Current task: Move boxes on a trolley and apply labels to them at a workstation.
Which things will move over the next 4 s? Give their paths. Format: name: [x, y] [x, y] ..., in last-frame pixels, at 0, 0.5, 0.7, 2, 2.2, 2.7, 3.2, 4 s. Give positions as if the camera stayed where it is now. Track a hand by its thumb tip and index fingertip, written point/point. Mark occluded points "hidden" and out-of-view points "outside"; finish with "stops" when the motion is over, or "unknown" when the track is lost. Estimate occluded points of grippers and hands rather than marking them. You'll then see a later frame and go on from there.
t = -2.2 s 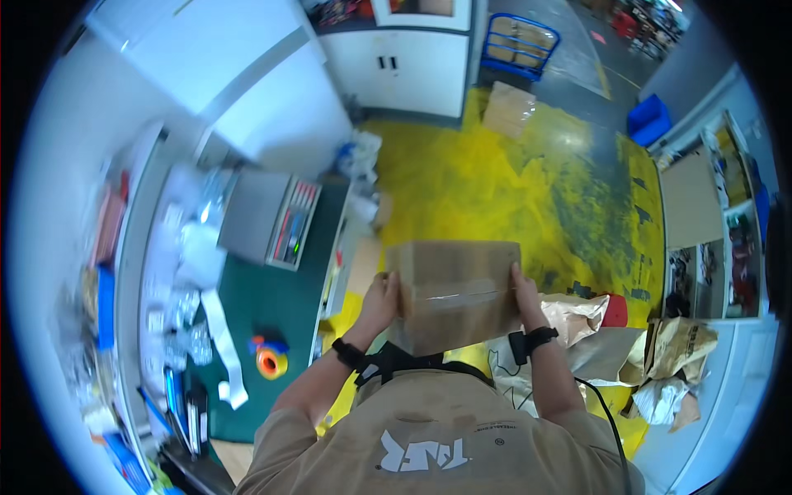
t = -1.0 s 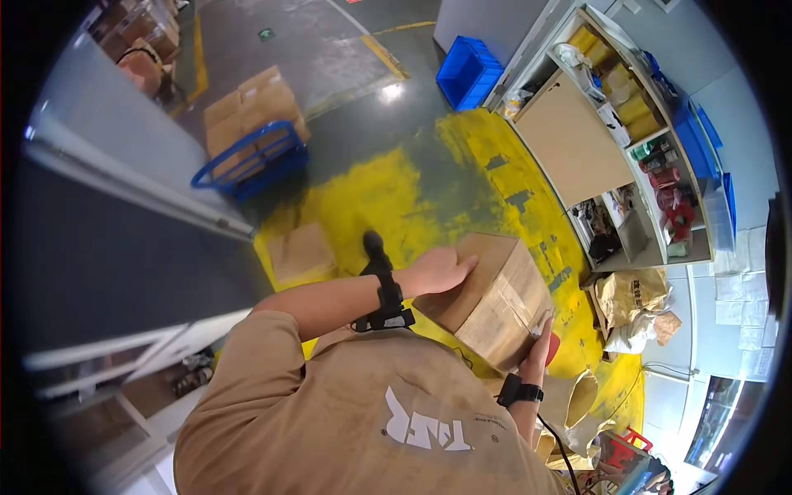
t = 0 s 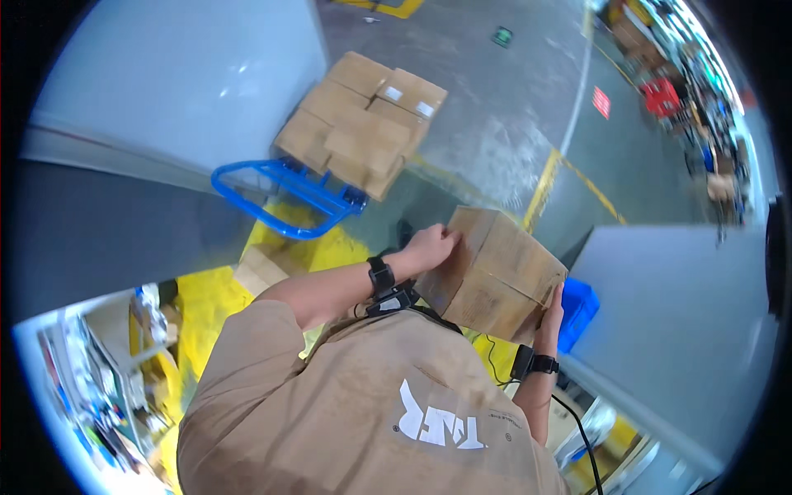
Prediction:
taped cardboard box: [497, 275] [434, 134] [405, 127] [355, 138] [355, 138] hidden hidden hidden
left hand: [459, 232]/[447, 236] [385, 158]/[387, 169] [378, 178]/[383, 176] [431, 287]/[443, 281] [441, 345]/[452, 338] [408, 365]/[406, 361] [344, 406]/[347, 400] [194, 447]/[196, 444]
right hand: [559, 285]/[547, 283] [477, 103]/[473, 118] [411, 86]/[421, 96] [362, 97]/[369, 94] [370, 124]/[379, 115] [301, 291]/[301, 287] [261, 345]/[264, 335] [164, 383]/[166, 378]

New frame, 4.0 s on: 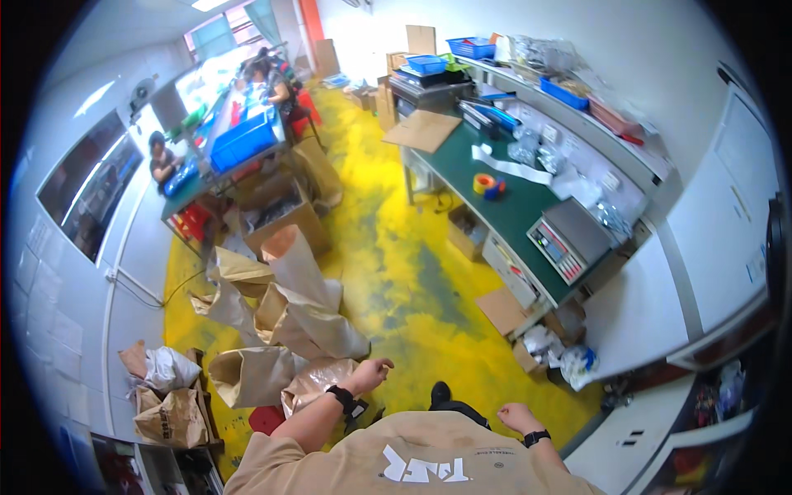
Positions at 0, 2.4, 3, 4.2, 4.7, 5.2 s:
flattened cardboard sheet: [422, 130] [422, 130] [420, 128] [342, 144] [381, 202] [429, 249]
left hand: [387, 368]/[389, 366] [398, 175]/[398, 179] [394, 163]/[396, 169] [303, 162]/[307, 166] [365, 212]/[365, 215] [420, 252]/[418, 256]

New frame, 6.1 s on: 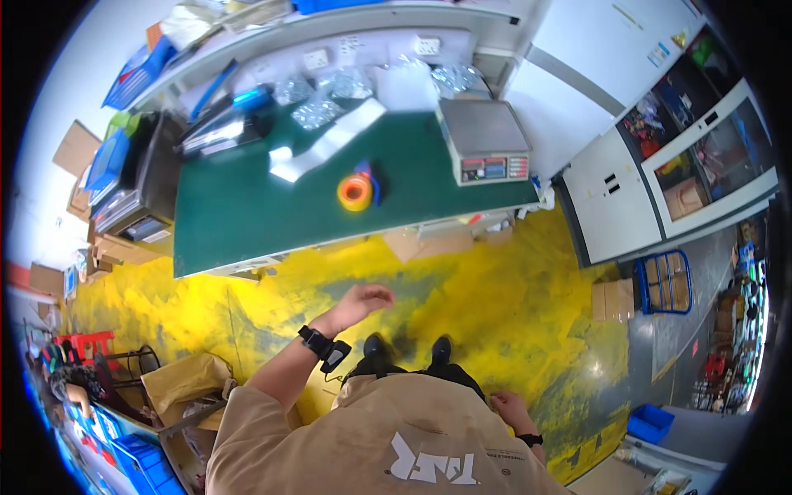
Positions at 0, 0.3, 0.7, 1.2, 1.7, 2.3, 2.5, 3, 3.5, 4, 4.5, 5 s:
left hand: [385, 305]/[392, 301] [418, 311]/[425, 309] unknown
right hand: [493, 400]/[494, 397] [469, 381]/[472, 380] [428, 314]/[434, 310] [455, 317]/[459, 316] [446, 349]/[449, 350] [438, 351]/[442, 352] [442, 350]/[447, 351] [441, 354]/[445, 354] [442, 360]/[445, 359] [441, 362]/[442, 362] [439, 364]/[438, 365] [437, 364]/[437, 366]

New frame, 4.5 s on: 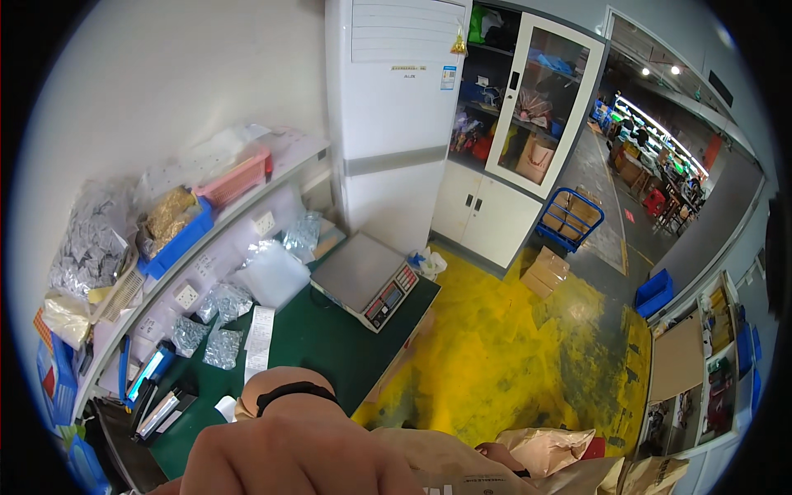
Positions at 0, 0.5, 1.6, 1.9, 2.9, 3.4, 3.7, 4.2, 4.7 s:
long white strip of labels: [257, 346] [257, 346] [257, 346] [257, 346] [260, 365] [256, 358] [372, 300] [604, 304] [639, 265]
right hand: [476, 452]/[475, 452] [475, 453]/[476, 453] [476, 456]/[476, 454] [474, 450]/[473, 449] [470, 437]/[471, 432] [489, 444]/[489, 441] [514, 405]/[512, 402] [606, 326]/[603, 317] [649, 284]/[641, 282]

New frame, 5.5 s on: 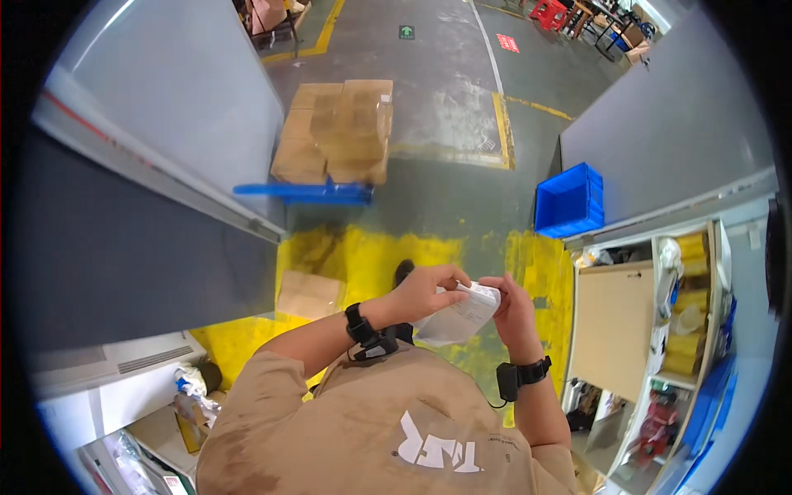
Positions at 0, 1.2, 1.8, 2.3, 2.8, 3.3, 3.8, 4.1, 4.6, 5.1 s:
long white strip of labels: [460, 314] [474, 9] [445, 40] [452, 93] [455, 133] [445, 141] [442, 135] stops
white printed label: hidden hidden [444, 74] [434, 151] [398, 184] [381, 194] [366, 193] [366, 192] [365, 192] [361, 198]
left hand: [464, 296]/[466, 285] [470, 43]/[466, 42] [442, 69]/[434, 70] [438, 143]/[429, 157] [405, 178]/[397, 192] [389, 184]/[382, 198] [375, 182]/[370, 199] [373, 182]/[370, 198] [380, 180]/[378, 177] [379, 194]/[377, 191]
right hand: [511, 277]/[484, 281] [471, 27]/[467, 36] [430, 61]/[433, 70] [451, 102]/[452, 108] [450, 134]/[452, 139] [434, 141]/[435, 145] [434, 134]/[434, 139] stops

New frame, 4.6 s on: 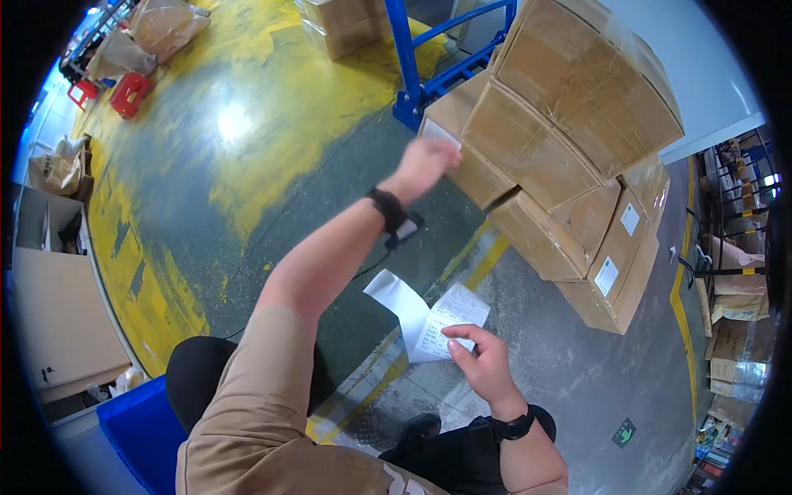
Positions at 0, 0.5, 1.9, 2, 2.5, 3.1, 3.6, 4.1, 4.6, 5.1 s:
long white strip of labels: [432, 330] [440, 329] [491, 298] [485, 309] [475, 317] [477, 317] [476, 320] [525, 299] [519, 319] [466, 325]
white printed label: hidden hidden [511, 221] [502, 219] [509, 228] [508, 215] [513, 216] [528, 227] stops
white printed label: hidden hidden hidden hidden hidden hidden hidden hidden [531, 306] [575, 305]
left hand: [440, 158]/[448, 159] [417, 147]/[426, 151] [503, 233]/[506, 212] [500, 229]/[503, 205] [507, 224]/[498, 196] [490, 214]/[480, 210] [507, 233]/[510, 240] [525, 290]/[535, 264] [516, 307]/[527, 292] [565, 295]/[577, 278]
right hand: [453, 345]/[448, 334] [468, 337]/[462, 328] [532, 293]/[515, 286] [525, 295]/[510, 289] [465, 343]/[462, 335] [468, 343]/[465, 333] [469, 343]/[466, 333] [541, 305]/[536, 291] [553, 303]/[544, 294] [462, 345]/[461, 342]

